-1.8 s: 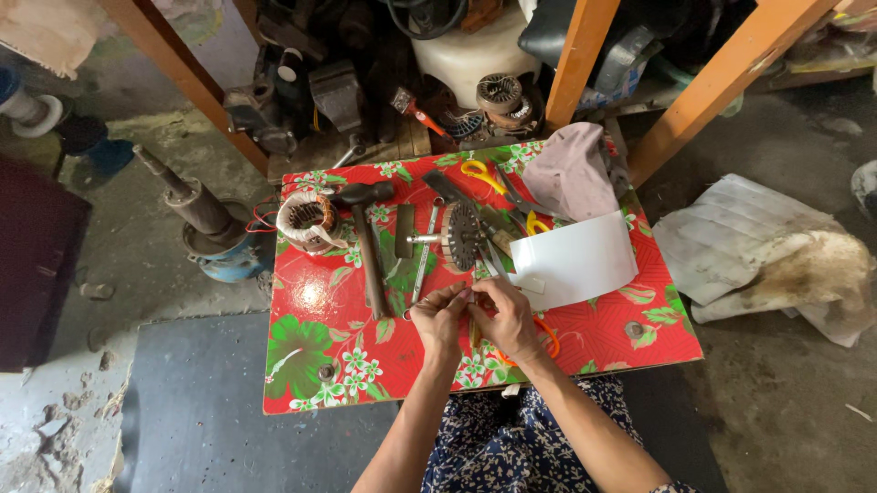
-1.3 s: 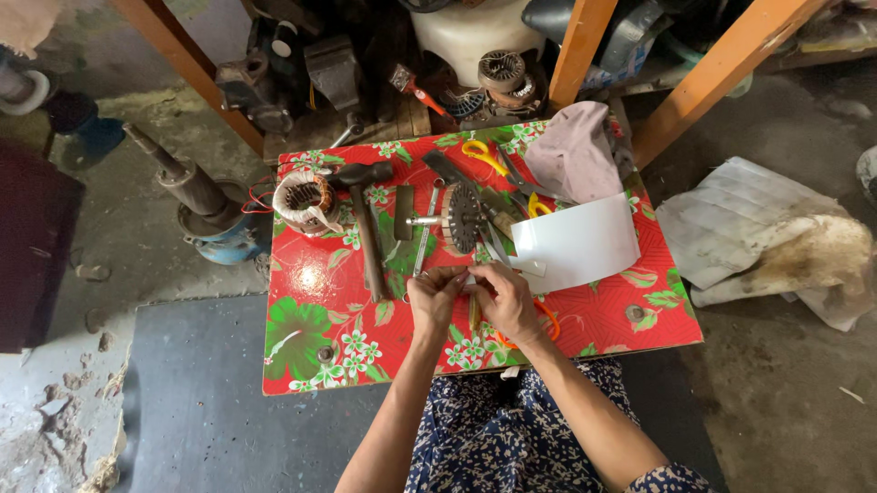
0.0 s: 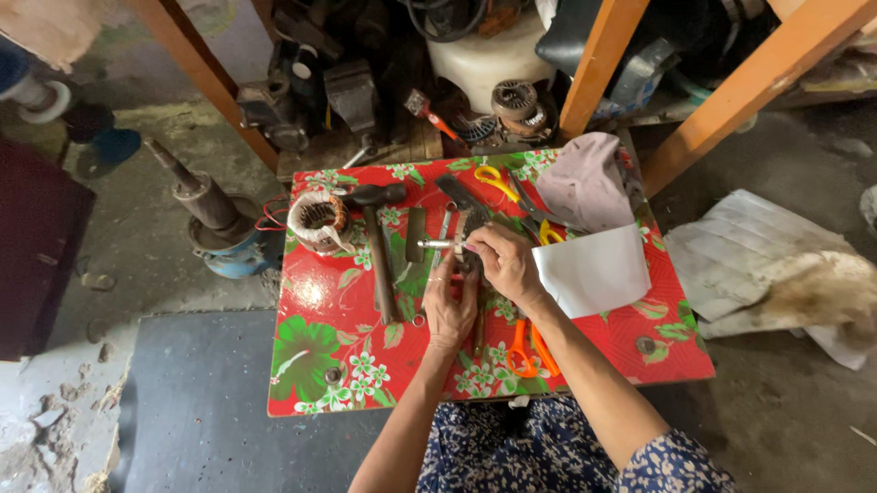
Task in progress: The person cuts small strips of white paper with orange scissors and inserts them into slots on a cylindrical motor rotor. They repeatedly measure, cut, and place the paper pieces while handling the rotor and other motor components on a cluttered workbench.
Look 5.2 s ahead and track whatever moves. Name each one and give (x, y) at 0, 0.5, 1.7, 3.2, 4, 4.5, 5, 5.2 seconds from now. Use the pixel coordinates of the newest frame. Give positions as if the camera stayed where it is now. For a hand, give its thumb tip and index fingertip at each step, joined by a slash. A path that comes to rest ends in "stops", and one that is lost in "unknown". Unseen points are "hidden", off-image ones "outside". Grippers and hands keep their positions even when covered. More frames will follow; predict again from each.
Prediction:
left hand: (472, 273)/(451, 247) (469, 277)/(453, 249) (471, 272)/(449, 237) (467, 280)/(441, 244) (470, 275)/(450, 242) (472, 274)/(463, 261) (460, 274)/(460, 265) (457, 277)/(456, 275)
right hand: (474, 239)/(476, 242) (475, 247)/(470, 243) (472, 270)/(471, 241) (474, 267)/(473, 237) (474, 268)/(469, 241) (478, 266)/(469, 248) (484, 275)/(473, 273) (476, 280)/(467, 278)

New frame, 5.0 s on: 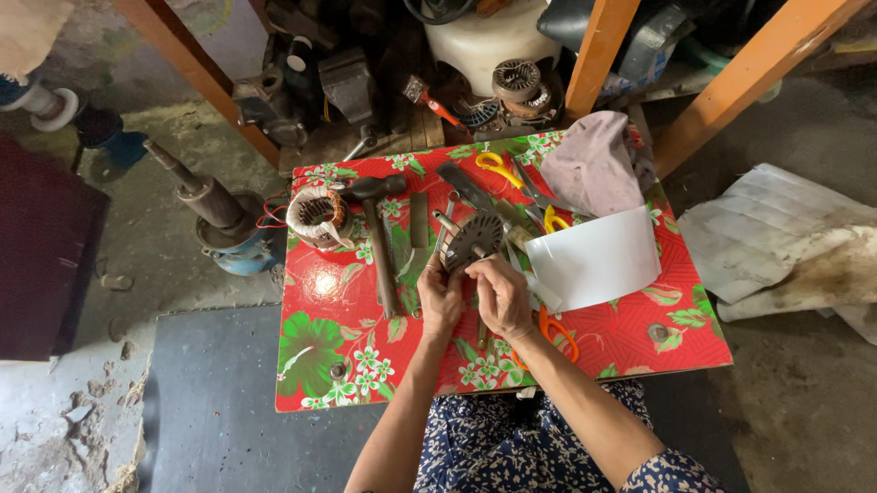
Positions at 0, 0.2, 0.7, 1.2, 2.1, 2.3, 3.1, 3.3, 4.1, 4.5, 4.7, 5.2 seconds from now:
slotted metal motor rotor with shaft: (473, 241) (475, 243) (474, 244) (472, 243) (454, 262) stops
large white paper sheet: (595, 259) (595, 259) (595, 259) (595, 259) (597, 270) (596, 263) (604, 279) stops
white paper strip: (545, 293) (545, 293) (545, 293) (542, 294) (537, 296) (534, 289) (529, 297) (529, 294) (523, 290) (524, 294) (527, 286) (529, 284)
small white paper piece: hidden hidden hidden (452, 264) (430, 301) hidden hidden hidden (498, 289) (501, 291) stops
left hand: (460, 268)/(459, 259) (458, 271)/(456, 269) (459, 272)/(453, 274) (452, 267)/(436, 251) (454, 311)/(448, 311) (457, 313)/(451, 311) (502, 290)/(499, 293) (500, 290)/(498, 295) (498, 292)/(498, 294) (499, 288)/(495, 294) (499, 288)/(495, 296) (508, 295)/(505, 295)
right hand: (483, 270)/(471, 269) (475, 276)/(465, 275) (472, 274)/(463, 273) (497, 261)/(482, 261) (542, 306)/(552, 298) (543, 298)/(552, 296) (538, 312)/(550, 304) (542, 311)/(551, 302) (530, 289)/(529, 283) (521, 300)/(537, 268) (513, 303)/(531, 271) (519, 297)/(541, 265)

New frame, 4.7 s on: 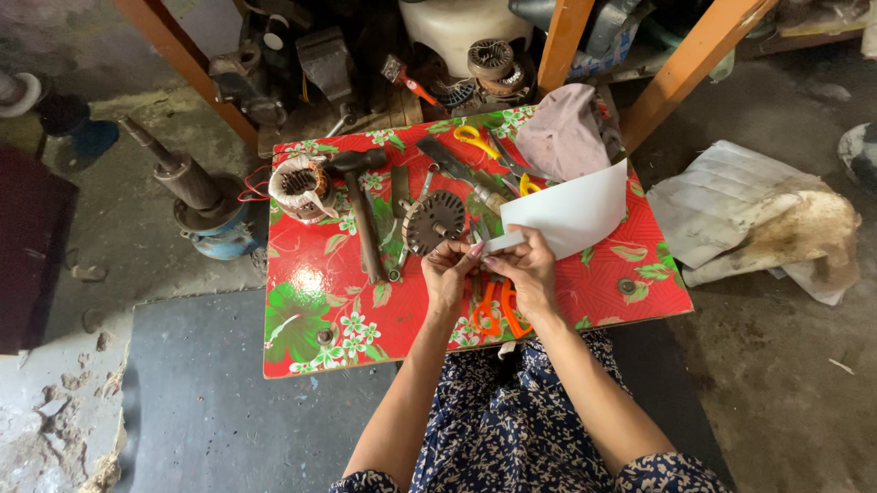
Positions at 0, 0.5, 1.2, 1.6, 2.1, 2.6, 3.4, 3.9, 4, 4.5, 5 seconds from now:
orange-handled scissors: (497, 288) (497, 288) (497, 288) (497, 288) (497, 288) (497, 288) (504, 291) (532, 293) (535, 298) (524, 316) (512, 290)
right hand: (490, 259)/(507, 228) (496, 253)/(516, 223) (493, 253)/(511, 223) (494, 254)/(513, 225) (494, 254)/(512, 224) (494, 252)/(520, 223) (503, 323)/(521, 286) (546, 319)/(544, 290) (546, 329)/(536, 302) (531, 348)/(524, 332) (522, 312)/(515, 305)

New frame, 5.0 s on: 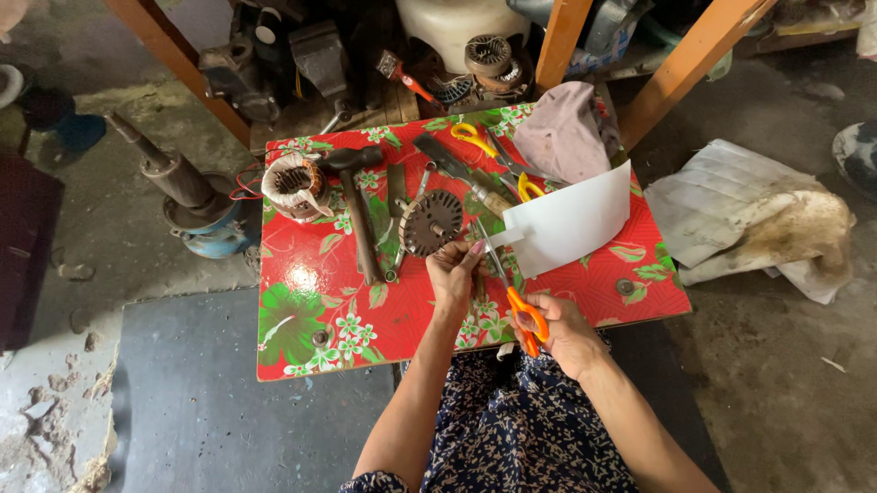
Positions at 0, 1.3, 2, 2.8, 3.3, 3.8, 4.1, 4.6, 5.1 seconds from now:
orange-handled scissors: (511, 292) (507, 292) (510, 282) (510, 282) (510, 282) (510, 282) (510, 282) (510, 282) (496, 300)
white paper strip: (503, 238) (493, 227) hidden hidden hidden hidden hidden (475, 238) (476, 238)
left hand: (479, 244)/(480, 247) (477, 244)/(478, 250) (466, 244)/(468, 250) (467, 244)/(470, 250) (469, 244)/(471, 250) (464, 245)/(465, 253) (453, 244)/(455, 253) (469, 246)/(464, 252) (465, 248)/(462, 250)
right hand: (521, 313)/(513, 307) (506, 318)/(510, 306) (504, 233)/(492, 216) (500, 233)/(488, 219) (496, 234)/(493, 221) (503, 227)/(487, 220) (499, 235)/(487, 232) (496, 233)/(488, 232) (493, 240)/(485, 226)

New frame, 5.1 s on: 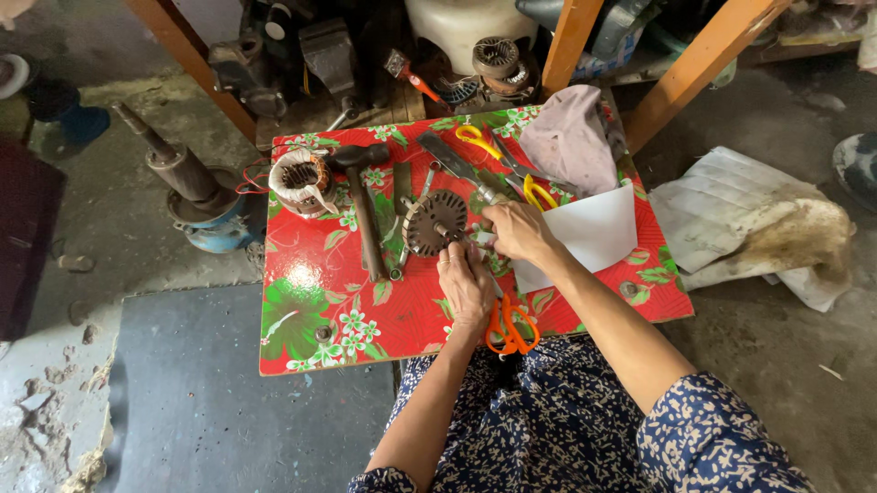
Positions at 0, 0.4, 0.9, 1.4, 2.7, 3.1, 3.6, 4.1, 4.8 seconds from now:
white paper strip: (482, 238) (485, 246) (489, 224) (511, 248) (504, 249) (502, 247) (510, 248) stops
left hand: (472, 248)/(469, 250) (467, 251)/(465, 251) (472, 247)/(471, 246) (479, 251)/(481, 240) (494, 241)/(495, 246) (491, 241)/(494, 244) (492, 244)/(492, 247) (489, 247)/(487, 249) (490, 254)/(490, 246)
right hand: (499, 240)/(491, 227) (497, 237)/(491, 232) (491, 216)/(482, 203) (511, 237)/(507, 224) (512, 244)/(514, 229) (511, 247)/(519, 228) stops

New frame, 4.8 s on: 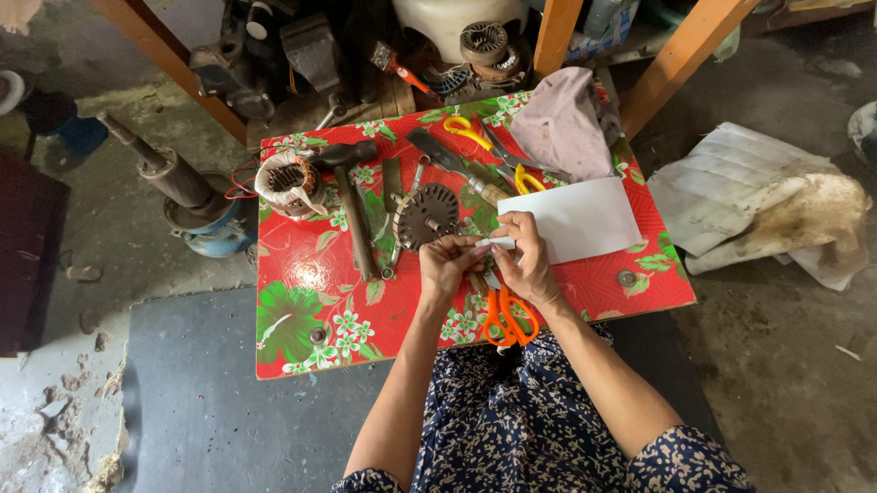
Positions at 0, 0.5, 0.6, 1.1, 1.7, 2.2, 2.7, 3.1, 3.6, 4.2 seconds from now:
orange-handled scissors: (499, 292) (499, 292) (499, 292) (499, 292) (499, 292) (499, 292) (491, 295) (497, 297) (527, 301) (507, 303)
white paper strip: (499, 242) (500, 243) (499, 242) (495, 241) (496, 241) (494, 239) (485, 233) stops
left hand: (480, 247)/(480, 239) (480, 245)/(481, 242) (480, 246)/(482, 243) (475, 247)/(476, 243) (478, 249)/(479, 244) (475, 246)/(477, 243) (470, 240)/(468, 239) stops
right hand: (492, 243)/(504, 218) (492, 243)/(504, 217) (492, 243)/(504, 217) (493, 243)/(503, 216) (493, 240)/(500, 214) (498, 239)/(502, 218) (496, 325)/(505, 296) (507, 326)/(510, 300) (527, 337)/(531, 306) (517, 328)/(506, 320)

